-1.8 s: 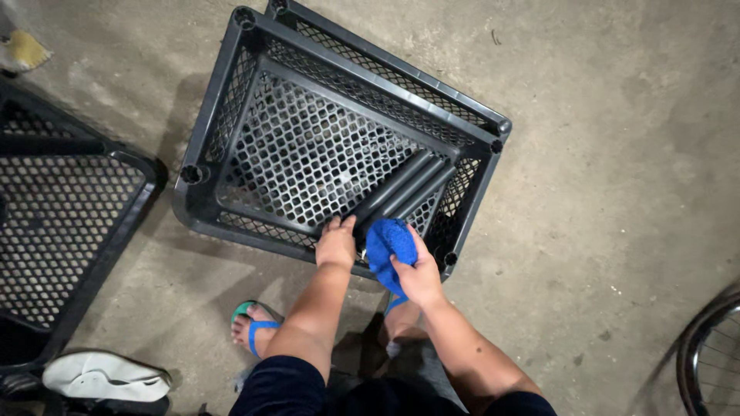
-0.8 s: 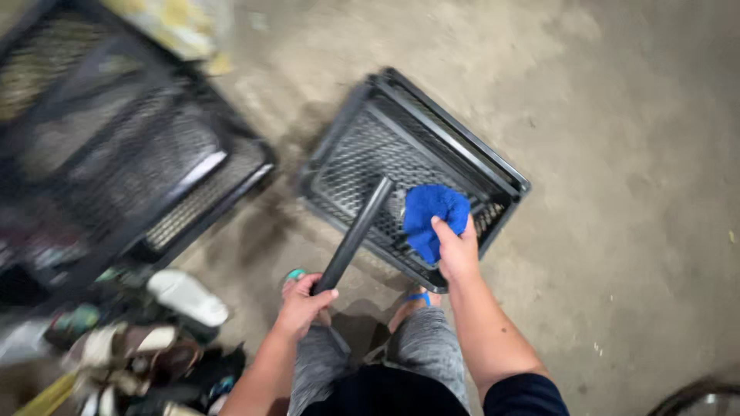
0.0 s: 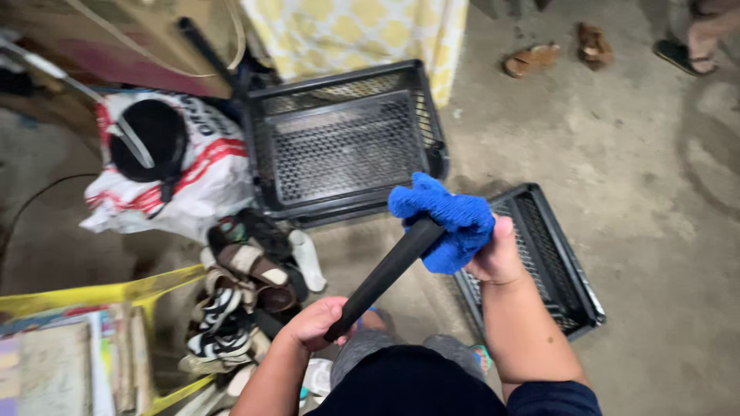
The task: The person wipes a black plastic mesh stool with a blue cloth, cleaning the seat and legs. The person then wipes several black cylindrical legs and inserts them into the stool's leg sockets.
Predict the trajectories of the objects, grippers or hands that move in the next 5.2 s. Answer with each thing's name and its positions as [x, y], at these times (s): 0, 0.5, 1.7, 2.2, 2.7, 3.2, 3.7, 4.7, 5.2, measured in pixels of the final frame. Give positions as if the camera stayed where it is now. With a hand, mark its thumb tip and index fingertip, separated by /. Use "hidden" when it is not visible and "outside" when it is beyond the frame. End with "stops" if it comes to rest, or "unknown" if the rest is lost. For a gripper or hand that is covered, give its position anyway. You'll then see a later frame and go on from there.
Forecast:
blue cloth: [446, 220] [338, 205] [366, 152] [346, 136] [339, 135] [339, 134] [317, 144] [314, 146] [317, 186]
black cylindrical plastic leg: [384, 276] [305, 284] [346, 249] [339, 226] [335, 221] [327, 234] [311, 195] [307, 172] [314, 181]
left hand: [334, 306]/[357, 314] [277, 310]/[305, 321] [318, 297]/[349, 294] [339, 283]/[340, 266] [343, 282]/[338, 264] [315, 298]/[346, 271] [358, 267]/[322, 241] [346, 252]/[311, 230] [322, 265]/[358, 252]
right hand: [505, 227]/[442, 208] [350, 243]/[346, 204] [373, 181]/[366, 148] [338, 142]/[331, 121] [330, 140]/[330, 120] [338, 131]/[337, 117] [305, 169]/[320, 105] [295, 161]/[296, 115] [323, 178]/[283, 181]

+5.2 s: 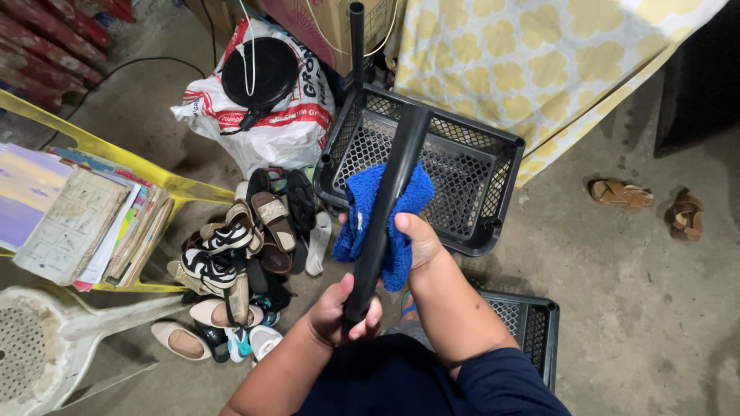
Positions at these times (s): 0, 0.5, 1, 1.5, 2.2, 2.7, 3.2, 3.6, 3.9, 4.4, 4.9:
blue cloth: [387, 220] [381, 206] [355, 271] [345, 234] [362, 275] [346, 236] [351, 253] [358, 262] [355, 260] [394, 225] [398, 222]
black cylindrical plastic leg: [386, 213] [380, 185] [336, 258] [306, 207] [270, 233] [243, 193] [232, 201] [236, 201] [239, 198] [241, 208] [279, 208]
left hand: [343, 278]/[377, 286] [372, 278]/[348, 240] [320, 245]/[330, 186] [296, 165]/[269, 157] [278, 265]/[299, 217] [253, 173]/[242, 166] [222, 190]/[227, 168] [226, 229]/[236, 158] [249, 198]/[244, 170] [189, 185]/[206, 184] [240, 188]/[253, 191]
right hand: [398, 219]/[361, 196] [359, 221]/[364, 189] [369, 305]/[321, 252] [339, 258]/[349, 207] [370, 319]/[327, 266] [349, 257]/[349, 215] [348, 285]/[337, 232] [360, 299]/[336, 247] [352, 296]/[337, 242] [413, 223]/[385, 198] [386, 231]/[404, 200]

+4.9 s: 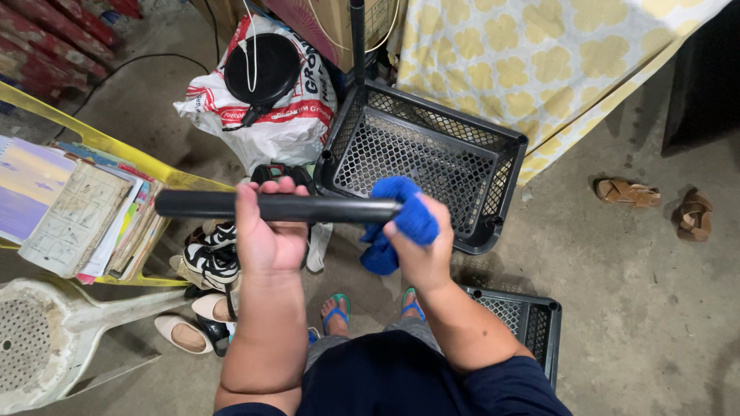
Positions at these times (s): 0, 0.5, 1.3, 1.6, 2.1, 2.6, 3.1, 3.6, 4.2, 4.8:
blue cloth: [398, 221] [400, 215] [417, 213] [463, 226] [516, 238] [553, 241] [536, 213] [521, 211] stops
black cylindrical plastic leg: [279, 207] [288, 209] [314, 193] [347, 182] [492, 160] [558, 153] [549, 119] [546, 112] [550, 116] [554, 116]
left hand: [240, 187]/[252, 189] [251, 197]/[265, 196] [218, 195]/[220, 175] [281, 185]/[265, 162] [474, 169]/[455, 141] [559, 161]/[553, 132] [552, 131]/[548, 105] [549, 123]/[552, 101] [551, 128]/[557, 108] [554, 131]/[559, 110]
right hand: [387, 230]/[404, 199] [395, 214]/[409, 206] [425, 197]/[430, 186] [464, 216]/[476, 211] [503, 240]/[527, 216] [540, 240]/[564, 220] [527, 206]/[549, 197] [516, 203]/[537, 198] [511, 206]/[531, 206] [512, 201]/[530, 201]

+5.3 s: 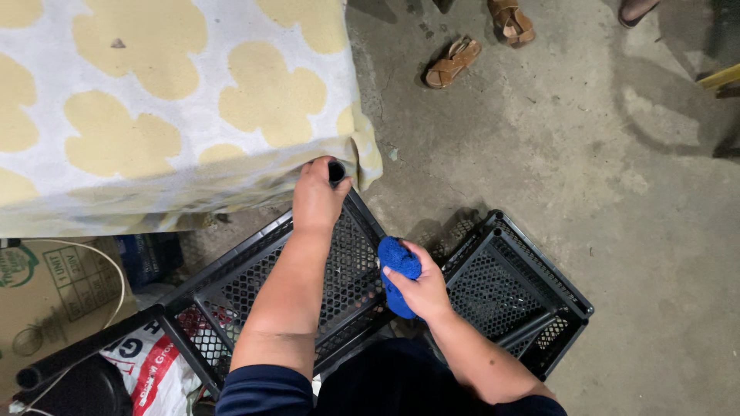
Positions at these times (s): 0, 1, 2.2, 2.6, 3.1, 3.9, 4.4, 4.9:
blue cloth: [398, 272] [463, 330] [483, 327] [492, 313] [492, 313] [493, 309] [498, 323] outside
black cylindrical plastic leg: [336, 173] [246, 128] stops
black cylindrical plastic leg: hidden hidden [505, 301] [505, 301] [493, 278] [459, 284] [424, 357] outside
left hand: [349, 181]/[330, 159] [442, 307]/[434, 291] [454, 298]/[450, 292] [464, 298]/[463, 290] [464, 297]/[467, 280] [426, 316]/[434, 305] [388, 394]/[400, 366] outside
right hand: [387, 271]/[400, 244] [467, 319]/[471, 306] [482, 322]/[493, 314] [494, 306]/[506, 306] [495, 307]/[507, 309] [495, 307]/[504, 300] [494, 333]/[500, 303] outside

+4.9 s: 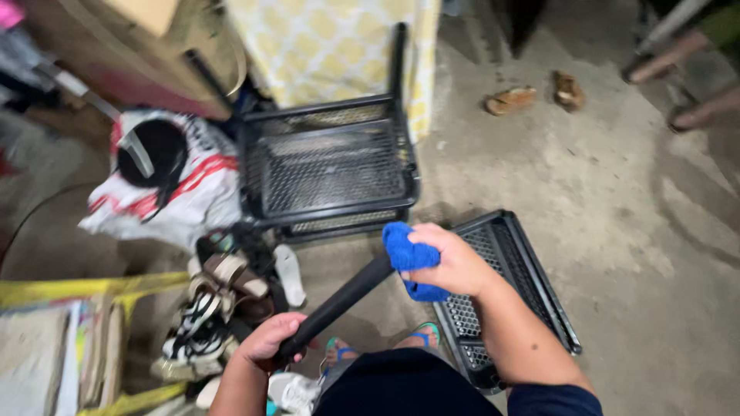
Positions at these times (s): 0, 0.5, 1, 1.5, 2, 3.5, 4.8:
blue cloth: [413, 258] [327, 243] [336, 206] [356, 182] [352, 194] [279, 215] [292, 293]
black cylindrical plastic leg: [334, 307] [273, 303] [317, 289] [332, 273] [332, 287] [296, 236] [240, 288]
left hand: [294, 322]/[311, 325] [257, 353]/[243, 336] [293, 336]/[307, 324] [311, 326]/[330, 298] [315, 336]/[334, 305] [350, 297]/[332, 272] [226, 269]/[210, 230]
right hand: [410, 277]/[407, 246] [312, 234]/[313, 230] [332, 213]/[322, 192] [356, 182]/[341, 162] [352, 209]/[334, 176] [284, 239]/[285, 181] [309, 331]/[252, 297]

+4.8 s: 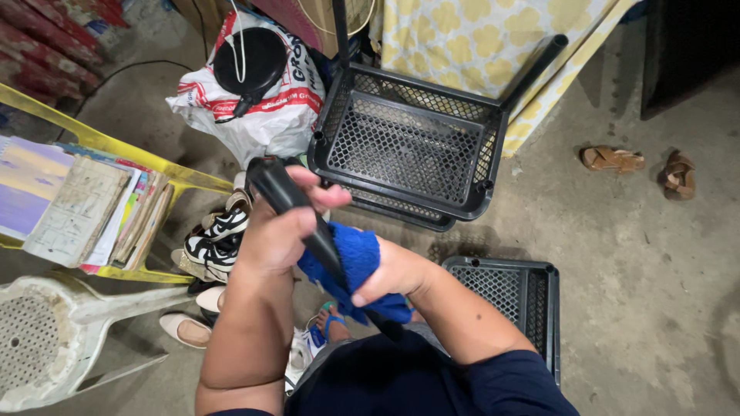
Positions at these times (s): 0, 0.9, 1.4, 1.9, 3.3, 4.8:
blue cloth: [353, 265] [351, 263] [360, 285] [366, 274] [451, 224] [366, 161]
black cylindrical plastic leg: [321, 243] [258, 208] [238, 227] [244, 236] [348, 206] [291, 119]
left hand: [313, 216]/[313, 172] [242, 173]/[238, 166] [172, 239]/[211, 196] [187, 248]/[198, 185] [284, 196]/[278, 187] [297, 119]/[281, 107]
right hand: [355, 309]/[313, 248] [355, 300]/[340, 236] [366, 325]/[339, 265] [368, 304]/[350, 256] [445, 217]/[445, 206] [365, 153]/[368, 144]

